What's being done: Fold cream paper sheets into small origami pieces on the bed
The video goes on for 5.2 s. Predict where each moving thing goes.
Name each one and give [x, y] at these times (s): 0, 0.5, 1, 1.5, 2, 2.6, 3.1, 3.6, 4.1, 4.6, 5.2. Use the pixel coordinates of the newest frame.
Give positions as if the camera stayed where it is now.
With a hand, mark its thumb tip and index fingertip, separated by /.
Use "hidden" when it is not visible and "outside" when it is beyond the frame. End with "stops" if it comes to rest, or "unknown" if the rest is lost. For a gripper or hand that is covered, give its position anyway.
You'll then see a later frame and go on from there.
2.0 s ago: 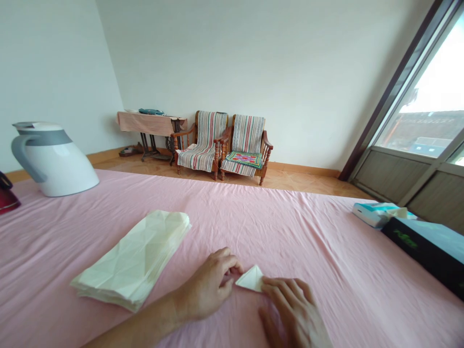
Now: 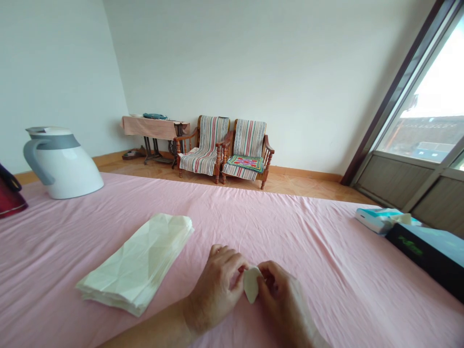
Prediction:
small folded cream paper: [251, 283] [251, 282] [252, 280] [252, 282] [252, 279] [252, 283] [253, 279] [252, 283] [254, 292] [254, 294] [252, 296]
left hand: [242, 273]/[248, 277] [244, 281]/[252, 289] [246, 296]/[256, 301] [241, 293]/[257, 303] [240, 288]/[252, 297] [240, 286]/[250, 296] [243, 293]/[255, 299] [244, 273]/[247, 275] [250, 276]/[251, 281] [255, 284]/[258, 287] [254, 281]/[253, 291]
right hand: [258, 275]/[255, 279] [265, 285]/[252, 286] [263, 302]/[249, 289] [267, 304]/[247, 294] [261, 310]/[245, 299] [274, 305]/[255, 297] [271, 314]/[249, 306] [267, 312]/[251, 315] [271, 292]/[266, 283] [260, 288]/[253, 286] [260, 288]/[252, 289]

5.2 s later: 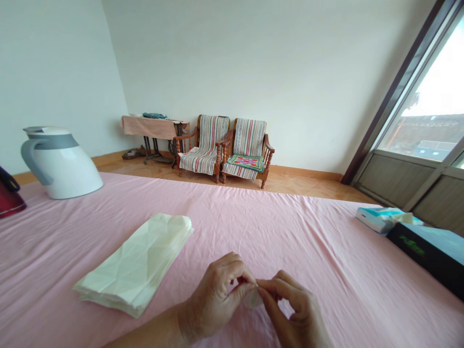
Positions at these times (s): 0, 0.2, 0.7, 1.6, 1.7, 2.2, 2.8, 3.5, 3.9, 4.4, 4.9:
small folded cream paper: [252, 297] [254, 293] [252, 286] [250, 286] [251, 286] [252, 283] [253, 289] [256, 292] [257, 287] [256, 285] [257, 281]
left hand: [254, 282]/[253, 292] [250, 276]/[250, 285] [237, 268]/[237, 275] [235, 272]/[247, 278] [233, 274]/[249, 281] [236, 285]/[243, 288] [234, 297]/[242, 292] [245, 298]/[250, 303] [243, 296]/[246, 301] [245, 287]/[245, 294] [244, 284]/[246, 288]
right hand: [260, 289]/[252, 290] [265, 282]/[257, 286] [271, 279]/[266, 286] [274, 296]/[258, 286] [275, 293]/[263, 287] [269, 292]/[260, 288] [267, 292]/[259, 288] [270, 299]/[260, 298] [269, 293]/[264, 299] [265, 285]/[266, 296] [263, 284]/[266, 294]

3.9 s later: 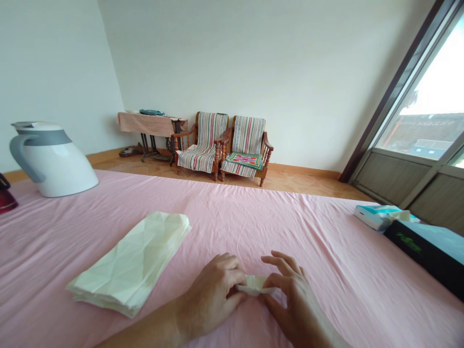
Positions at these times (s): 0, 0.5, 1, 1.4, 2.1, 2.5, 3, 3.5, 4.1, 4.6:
small folded cream paper: [254, 285] [254, 283] [255, 280] [255, 278] [253, 275] [252, 276] [258, 276] [256, 277] [254, 274] [253, 274]
left hand: [241, 294]/[244, 299] [243, 286]/[243, 292] [242, 282]/[243, 287] [239, 282]/[245, 274] [239, 277]/[240, 272] [237, 271]/[237, 269] [248, 286]/[251, 290] [245, 282]/[253, 284] [242, 287]/[255, 285] [241, 287]/[253, 285]
right hand: [267, 291]/[262, 297] [263, 283]/[264, 294] [261, 283]/[264, 293] [262, 279]/[263, 290] [263, 277]/[266, 286] [264, 277]/[267, 287] [266, 276]/[266, 284] [271, 273]/[266, 268] [275, 299]/[251, 279] [266, 300]/[249, 282]

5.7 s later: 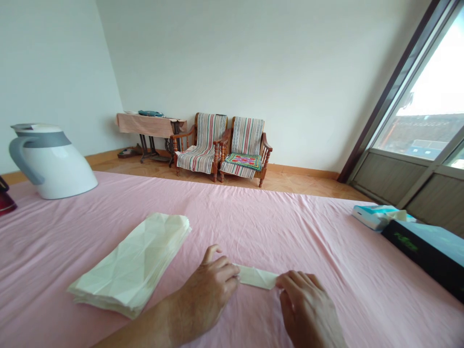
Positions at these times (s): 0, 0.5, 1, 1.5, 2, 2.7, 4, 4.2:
small folded cream paper: [256, 277] [246, 275] [257, 278] [254, 278] [251, 295] [256, 294] [261, 294] [261, 294]
left hand: [237, 287]/[239, 295] [237, 288]/[238, 295] [228, 276]/[238, 281] [234, 272]/[242, 280] [242, 270]/[241, 283] [242, 269]/[242, 277] [248, 290]/[247, 295] [249, 290]/[247, 296]
right hand: [289, 291]/[274, 293] [269, 301]/[247, 281] [286, 288]/[273, 272] [277, 290]/[269, 292] [271, 282]/[272, 286] [267, 282]/[268, 283] [263, 285]/[261, 271] [263, 285]/[261, 272]

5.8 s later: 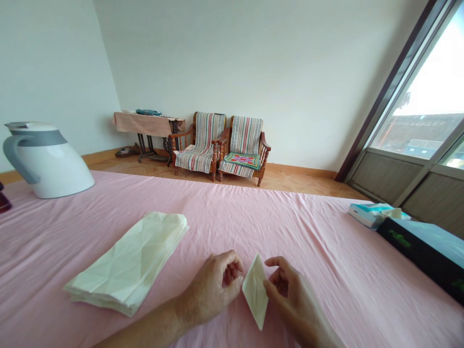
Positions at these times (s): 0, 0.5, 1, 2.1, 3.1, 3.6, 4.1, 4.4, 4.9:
small folded cream paper: [256, 290] [254, 292] [246, 269] [274, 238] [317, 213] [318, 214] [318, 215] [319, 216] [305, 223]
left hand: [239, 278]/[245, 278] [245, 278]/[240, 289] [236, 260]/[232, 270] [240, 269]/[239, 279] unknown
right hand: [268, 281]/[265, 269] [266, 276]/[268, 262] [253, 301]/[251, 292] [290, 254]/[288, 260] [322, 223]/[327, 219] stops

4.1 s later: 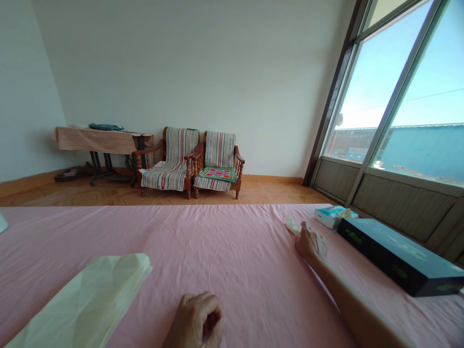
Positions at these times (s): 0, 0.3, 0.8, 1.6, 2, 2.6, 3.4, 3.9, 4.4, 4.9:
small folded cream paper: [292, 226] [293, 227] [281, 237] [252, 262] [258, 265] [259, 265] [279, 233] [288, 225] stops

